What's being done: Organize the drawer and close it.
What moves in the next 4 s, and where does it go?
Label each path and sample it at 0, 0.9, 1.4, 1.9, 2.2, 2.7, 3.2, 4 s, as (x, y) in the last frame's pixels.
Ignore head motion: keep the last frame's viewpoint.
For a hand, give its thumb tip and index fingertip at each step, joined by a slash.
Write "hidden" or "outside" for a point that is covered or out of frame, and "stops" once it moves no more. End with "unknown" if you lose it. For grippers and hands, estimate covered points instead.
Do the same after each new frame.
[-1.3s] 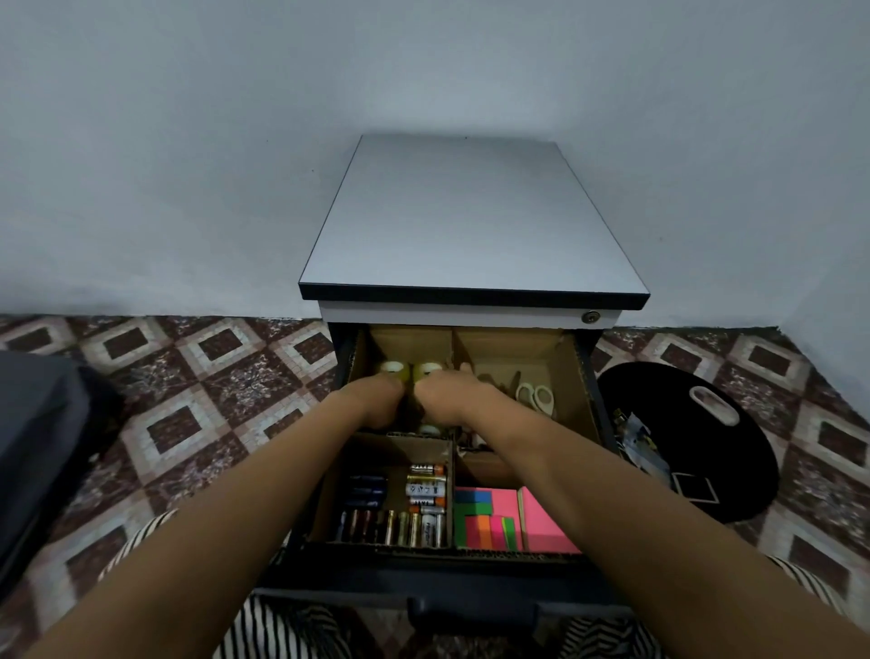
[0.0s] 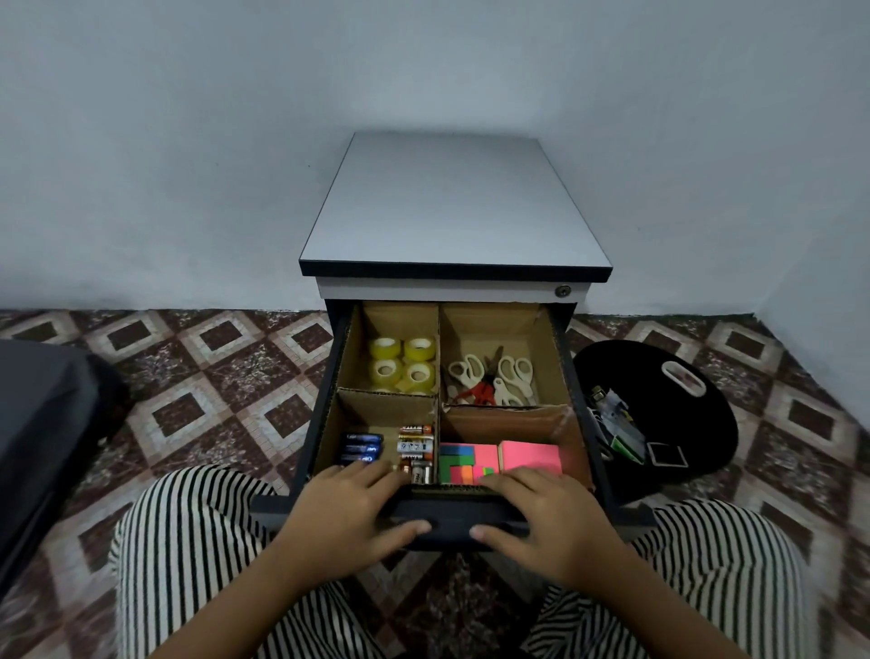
gray top drawer with cardboard dividers: (451, 442) (453, 433) (451, 389) (452, 379) (452, 380) (453, 371) (450, 347) (447, 333)
left hand: (427, 518)/(411, 486) (436, 485)/(403, 469) (434, 397)/(408, 385) (396, 396)/(345, 363) (391, 396)/(299, 366) (393, 376)/(301, 368) (399, 332)/(315, 327) (388, 312)/(325, 306)
right hand: (472, 526)/(472, 479) (482, 476)/(494, 463) (473, 389)/(484, 391) (520, 394)/(537, 382) (543, 393)/(615, 379) (536, 370)/(610, 371) (523, 335)/(587, 332) (551, 337)/(580, 319)

